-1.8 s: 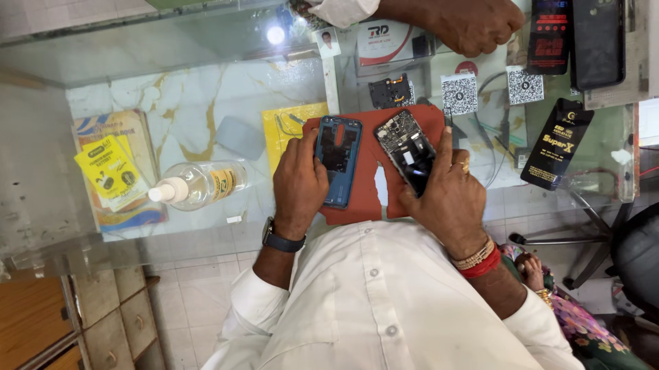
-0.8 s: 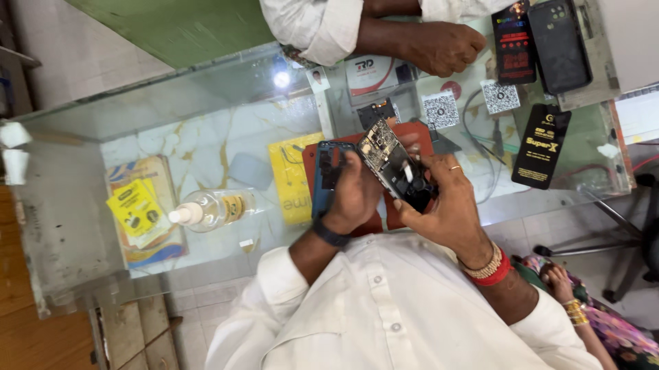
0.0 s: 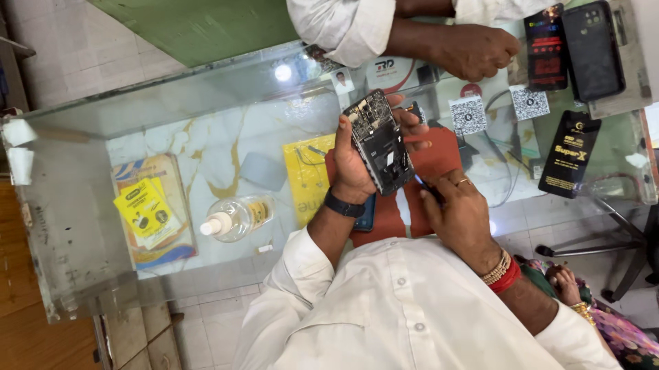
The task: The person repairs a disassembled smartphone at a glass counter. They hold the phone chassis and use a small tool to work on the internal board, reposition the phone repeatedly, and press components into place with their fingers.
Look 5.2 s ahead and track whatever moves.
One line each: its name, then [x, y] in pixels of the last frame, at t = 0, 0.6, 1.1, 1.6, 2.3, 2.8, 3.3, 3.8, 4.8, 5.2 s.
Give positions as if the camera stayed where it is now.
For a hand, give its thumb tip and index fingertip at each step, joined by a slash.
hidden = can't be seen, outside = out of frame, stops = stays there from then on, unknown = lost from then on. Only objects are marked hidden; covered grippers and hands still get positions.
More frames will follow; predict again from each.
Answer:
opened smartphone chassis with circuit board: [379, 142] [405, 146] [428, 149] [436, 158] [428, 158] [391, 134] [402, 137] [422, 159] stops
small blue screwdriver: [426, 187] hidden hidden [541, 237] [641, 261] [445, 194] [431, 225] stops
left hand: [340, 118]/[400, 103] [377, 123]/[407, 101] [398, 130]/[423, 102] [422, 147]/[415, 106] [395, 150]/[405, 98] [350, 130]/[353, 77] [375, 126]/[373, 79] [376, 140]/[415, 95] [388, 135]/[439, 102] [393, 135]/[439, 103]
right hand: [429, 195]/[430, 181] [426, 189]/[456, 155] [436, 187]/[463, 133] [510, 204]/[534, 182] [641, 243]/outside [425, 180]/[434, 176] [438, 179]/[441, 169] [423, 206]/[456, 169] [400, 200]/[415, 161] [400, 199]/[414, 160]

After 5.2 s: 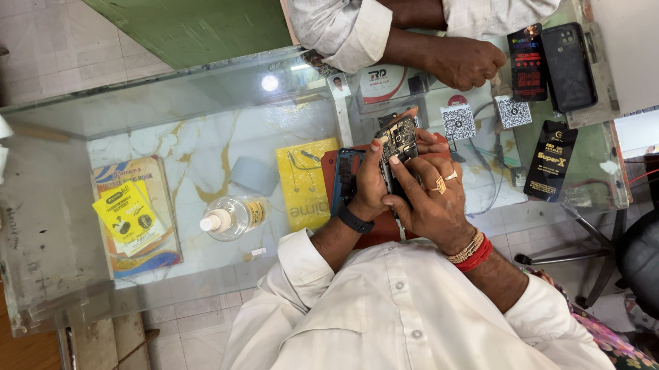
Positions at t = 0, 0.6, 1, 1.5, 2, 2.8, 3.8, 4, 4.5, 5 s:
opened smartphone chassis with circuit board: [402, 157] [403, 162] [402, 169] [403, 167] [404, 171] [406, 169] [392, 161] [400, 155] [418, 154] [422, 155]
left hand: [373, 137]/[415, 110] [372, 143]/[413, 108] [369, 143]/[416, 110] [373, 146]/[417, 111] [377, 148]/[420, 115] [374, 143]/[424, 117] [370, 129]/[402, 105] [378, 131]/[398, 101] [411, 141]/[416, 101] [407, 154]/[410, 106]
right hand: [381, 198]/[393, 160] [395, 193]/[399, 170] [408, 185]/[420, 162] [404, 180]/[414, 155] [404, 181]/[416, 157] [401, 187]/[402, 167] [393, 183]/[408, 155] [391, 193]/[421, 153] [412, 199]/[427, 158] [423, 198]/[434, 158]

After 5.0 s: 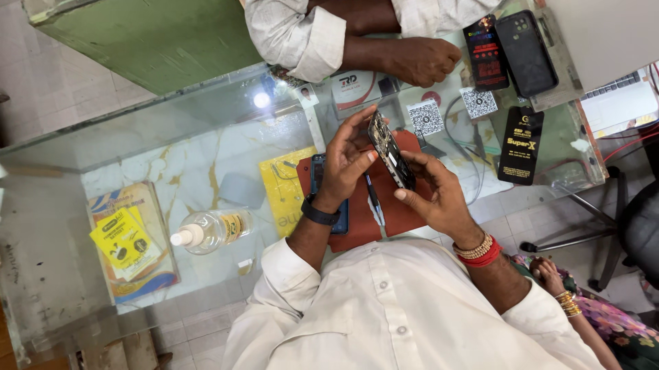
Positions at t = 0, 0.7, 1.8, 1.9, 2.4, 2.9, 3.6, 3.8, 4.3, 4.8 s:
opened smartphone chassis with circuit board: [390, 152] [382, 152] [376, 173] [378, 174] [380, 177] [381, 179] [381, 181] [382, 182] [386, 186] [388, 194]
left hand: [373, 153]/[372, 107] [361, 158]/[362, 113] [352, 147]/[377, 123] [353, 148]/[378, 125] [357, 153]/[384, 128] [364, 157]/[390, 132] [369, 157]/[389, 130] [375, 160]/[392, 132] [377, 162]/[399, 136] [382, 165]/[406, 147]
right hand: [397, 194]/[404, 154] [392, 194]/[402, 153] [401, 153]/[403, 141] [395, 150]/[398, 139] [403, 145]/[409, 131] [407, 148]/[420, 135] [401, 151]/[406, 153] [404, 158]/[404, 159] [417, 157]/[410, 157] [408, 177]/[404, 163]

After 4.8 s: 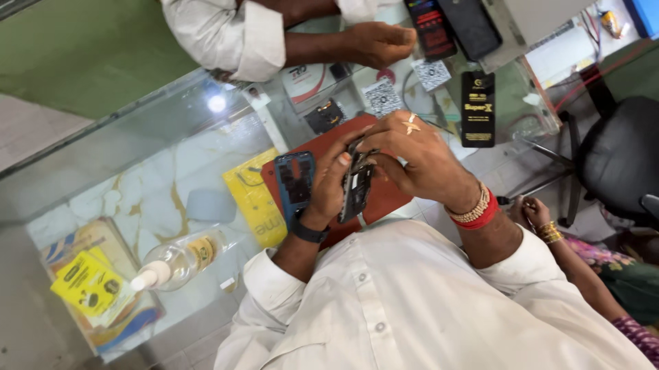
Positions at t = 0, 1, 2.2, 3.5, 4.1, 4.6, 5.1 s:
opened smartphone chassis with circuit board: [357, 182] [373, 159] [382, 151] [315, 139] [344, 155] [371, 144] [363, 145]
left hand: [346, 153]/[367, 129] [362, 172]/[369, 130] [399, 159]/[377, 110] [339, 156]/[298, 120] [367, 171]/[326, 133] [391, 169]/[358, 124] [377, 173]/[350, 125]
right hand: [374, 160]/[366, 147] [392, 170]/[385, 169] [375, 207]/[372, 151] unknown

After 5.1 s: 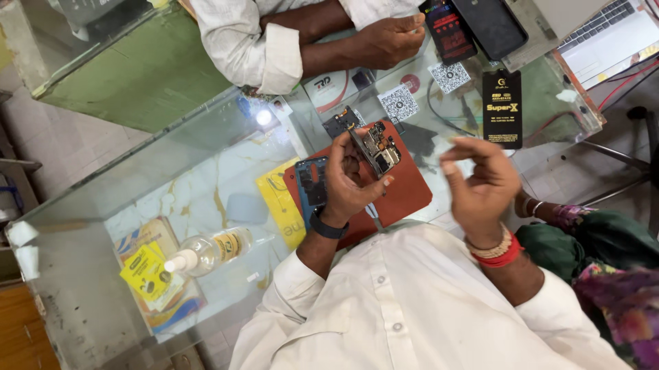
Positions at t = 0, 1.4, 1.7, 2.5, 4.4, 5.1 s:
opened smartphone chassis with circuit board: [375, 150] [362, 170] [353, 166] [357, 164] [364, 173] [385, 170]
metal tweezers: hidden hidden hidden hidden [641, 157] [554, 170]
left hand: [389, 177]/[362, 131] [382, 188]/[352, 148] [373, 187]/[344, 146] [375, 186]/[348, 146] [385, 193]/[360, 151] [396, 196]/[379, 147]
right hand: [446, 159]/[461, 138] [431, 164]/[431, 154] [460, 155]/[460, 145] outside [638, 174]/outside [650, 166]/[658, 152]

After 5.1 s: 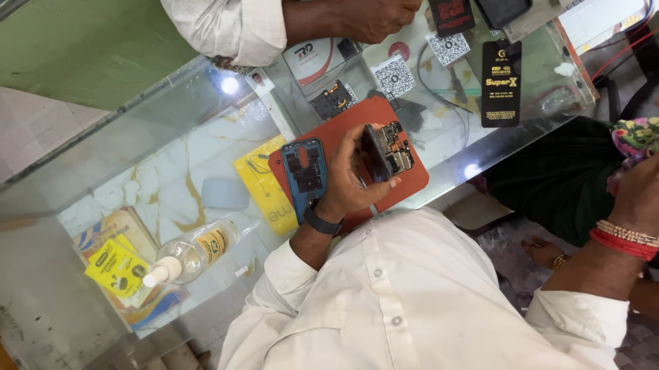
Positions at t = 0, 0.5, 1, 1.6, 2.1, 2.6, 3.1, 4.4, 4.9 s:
opened smartphone chassis with circuit board: [384, 152] [387, 149] [386, 150] [386, 150] [374, 151] [372, 149] stops
metal tweezers: [560, 149] [490, 166] [455, 168] [443, 161] [431, 210] [423, 209] [421, 211] stops
left hand: [396, 179]/[377, 126] [395, 179]/[380, 117] [391, 179]/[374, 113] [393, 180]/[370, 117] [388, 176]/[355, 126] [384, 174]/[351, 125] [385, 175]/[350, 125] stops
right hand: [640, 140]/[650, 127] [450, 167]/[453, 157] [424, 176]/[425, 166] [418, 175]/[427, 163] [409, 189]/[416, 191] [404, 188]/[410, 191] stops

